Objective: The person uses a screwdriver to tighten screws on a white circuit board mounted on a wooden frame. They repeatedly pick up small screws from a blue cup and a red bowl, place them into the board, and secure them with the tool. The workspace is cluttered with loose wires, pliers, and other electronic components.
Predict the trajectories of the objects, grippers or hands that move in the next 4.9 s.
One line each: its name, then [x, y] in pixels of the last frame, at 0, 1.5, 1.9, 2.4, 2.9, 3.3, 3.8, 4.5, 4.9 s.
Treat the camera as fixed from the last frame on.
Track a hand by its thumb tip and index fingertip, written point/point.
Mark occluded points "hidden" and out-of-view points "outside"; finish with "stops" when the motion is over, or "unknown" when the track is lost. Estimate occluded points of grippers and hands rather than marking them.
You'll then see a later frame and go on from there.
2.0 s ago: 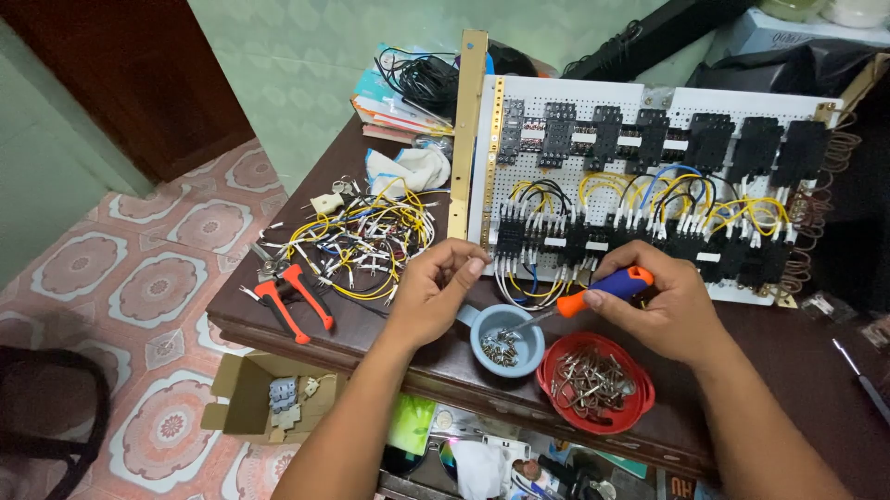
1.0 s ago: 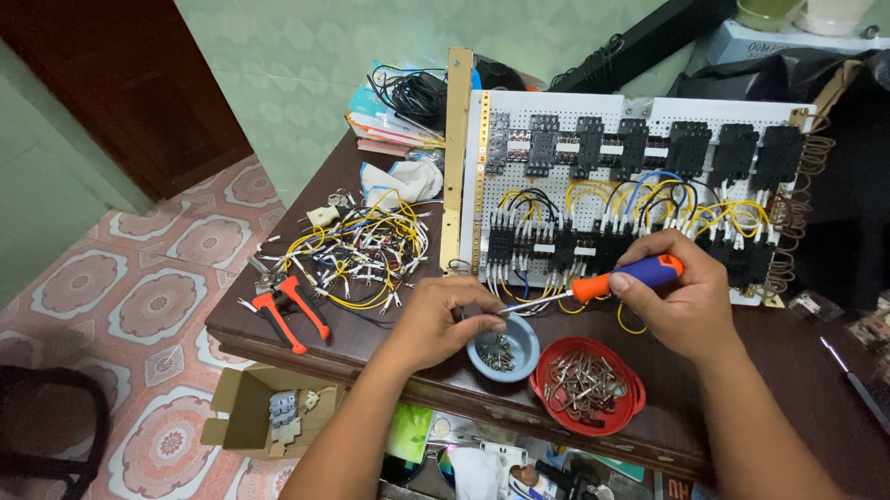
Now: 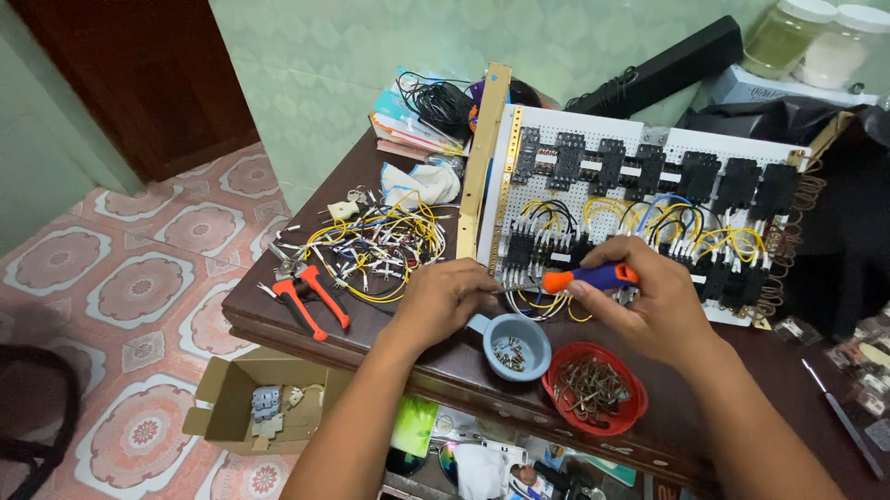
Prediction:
orange and blue screwdriver: [567, 281] [506, 290] [486, 311] [516, 318] [508, 298] [505, 295] [504, 298] [512, 298] [514, 299]
left hand: [488, 291]/[495, 290] [484, 278]/[499, 262] [483, 283]/[499, 264] [479, 265]/[475, 251] [427, 256]/[447, 217] [449, 252]/[455, 227] [461, 243]/[464, 243] [467, 258]/[467, 253] [469, 260]/[469, 255]
right hand: [579, 283]/[590, 259] [509, 309]/[506, 301] [471, 336]/[459, 323] [506, 337]/[493, 308] [504, 324]/[499, 288] [512, 323]/[496, 295] [516, 336]/[502, 308] [530, 342]/[517, 308] [533, 338]/[518, 306]

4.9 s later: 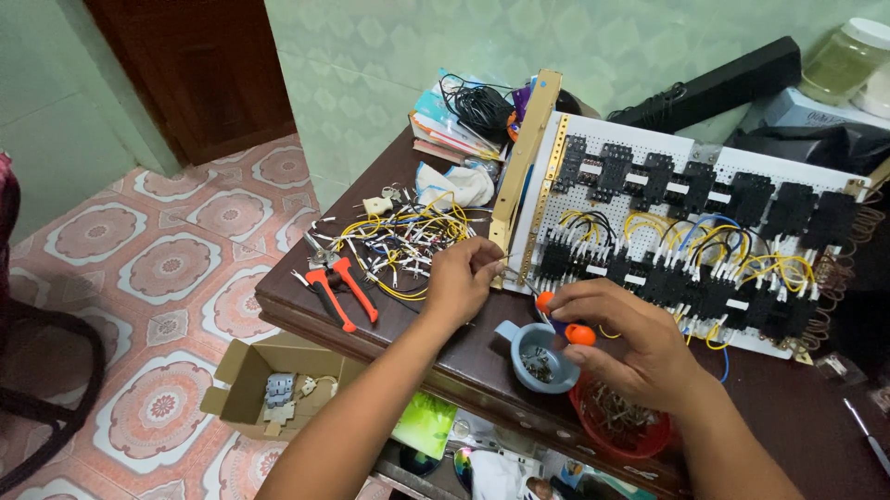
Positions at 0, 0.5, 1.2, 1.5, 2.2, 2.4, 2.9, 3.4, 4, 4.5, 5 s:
right hand: [569, 350]/[555, 316] [554, 379]/[561, 334] [553, 375]/[575, 338] [561, 361]/[554, 325] [551, 363]/[565, 327] [571, 351]/[532, 322] [540, 366]/[572, 331] [543, 338]/[517, 318] [539, 340]/[525, 309] [538, 326]/[530, 300] [527, 325]/[527, 298]

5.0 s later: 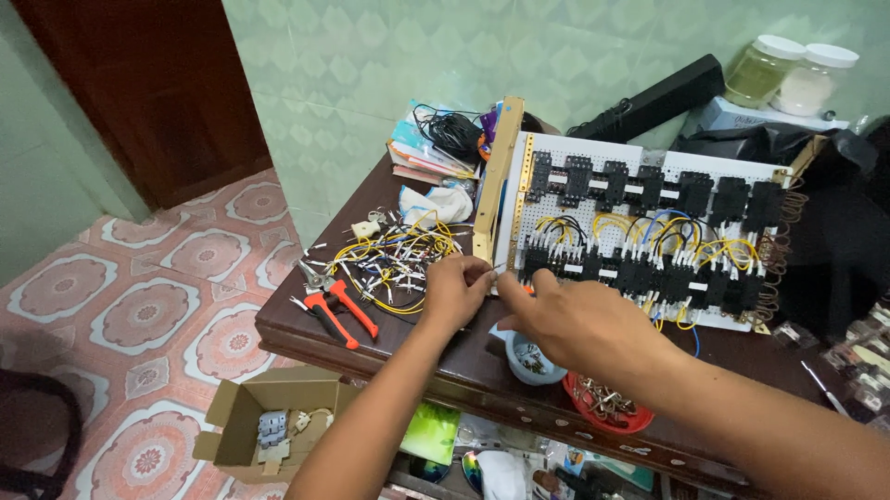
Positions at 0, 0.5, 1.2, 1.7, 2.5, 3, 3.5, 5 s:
orange and blue screwdriver: [528, 289] [523, 292] [525, 288] [527, 291] [528, 292] hidden hidden [647, 235]
right hand: [516, 316]/[513, 294] [531, 319]/[512, 303] [524, 318]/[510, 295] [533, 320]/[506, 292] [531, 322]/[518, 299] [536, 323]/[534, 309] [527, 322]/[518, 304] [673, 242]/[680, 230]

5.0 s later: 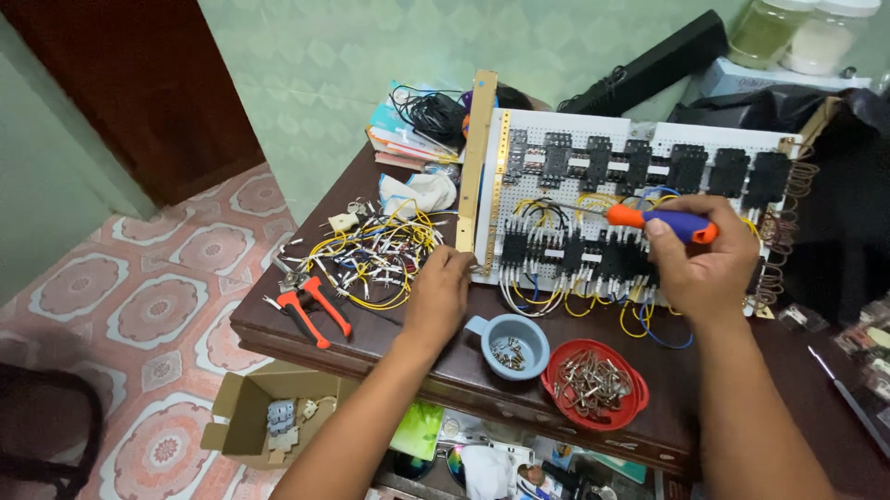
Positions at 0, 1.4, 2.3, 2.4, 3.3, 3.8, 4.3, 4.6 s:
orange and blue screwdriver: [629, 218] [612, 231] [598, 289] [582, 296] [585, 289] [601, 279] [596, 283] [591, 287]
left hand: [466, 272]/[473, 256] [458, 266]/[475, 256] [520, 259]/[518, 249] [535, 263]/[531, 256] [510, 315]/[533, 303] [526, 324]/[537, 309] [531, 335]/[538, 305] [528, 331]/[536, 299]
right hand: [656, 225]/[665, 212] [635, 233]/[647, 223] [607, 257]/[599, 261] [590, 270]/[581, 272] [602, 270]/[599, 264] [626, 253]/[620, 251] [620, 257]/[614, 255] [613, 267]/[610, 260]

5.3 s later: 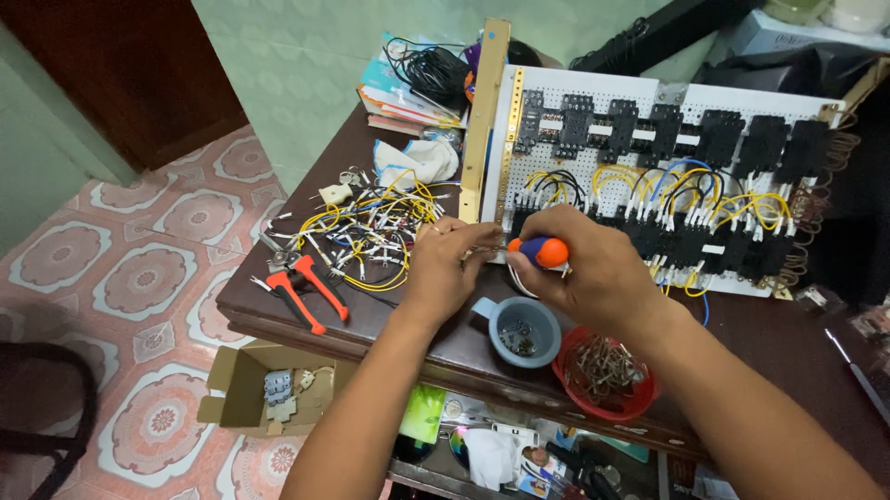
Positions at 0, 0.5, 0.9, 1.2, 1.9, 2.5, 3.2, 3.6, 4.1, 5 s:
orange and blue screwdriver: [526, 249] [523, 244] [521, 247] [518, 246] [506, 266] [495, 285] [499, 258] [495, 272] [472, 283] [442, 242]
left hand: [491, 252]/[498, 229] [481, 253]/[493, 226] [480, 255]/[493, 228] [481, 255]/[493, 225] [490, 251]/[496, 219] [474, 242]/[480, 236] [427, 235]/[438, 225] [426, 248]/[444, 241] [388, 217]/[416, 204] [355, 196]/[383, 189]
right hand: [517, 254]/[525, 232] [515, 254]/[523, 226] [514, 258]/[520, 230] [513, 258]/[520, 230] [503, 295]/[487, 278] [519, 301]/[511, 284] [510, 276]/[510, 247] [519, 287]/[519, 281] [506, 311]/[475, 308] [448, 259]/[445, 237]

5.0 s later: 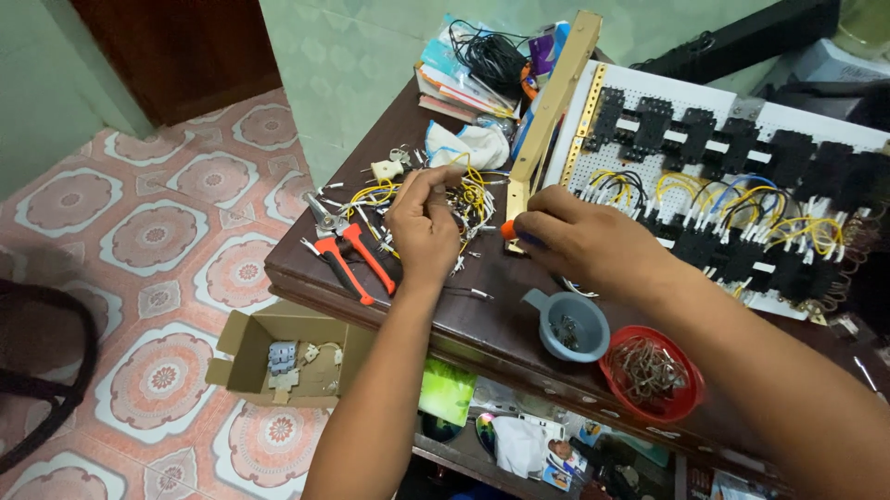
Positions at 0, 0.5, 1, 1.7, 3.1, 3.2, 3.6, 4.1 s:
orange and blue screwdriver: [513, 231] [547, 233] [602, 238] [621, 249] [595, 253] [592, 252] stops
small metal screw: hidden [486, 230] [530, 231] [532, 230] hidden hidden hidden hidden
left hand: [433, 174]/[463, 170] [482, 201]/[485, 176] [532, 243]/[530, 225] [514, 227]/[516, 218] [536, 251]/[553, 233] [533, 249]/[551, 232] [536, 260]/[550, 234] [538, 260]/[550, 234]
right hand: [518, 247]/[517, 226] [560, 253]/[555, 228] [616, 268]/[629, 232] [631, 281]/[653, 248] [601, 279]/[606, 256] [599, 275]/[604, 253] [602, 276]/[595, 260] [599, 276]/[585, 257]

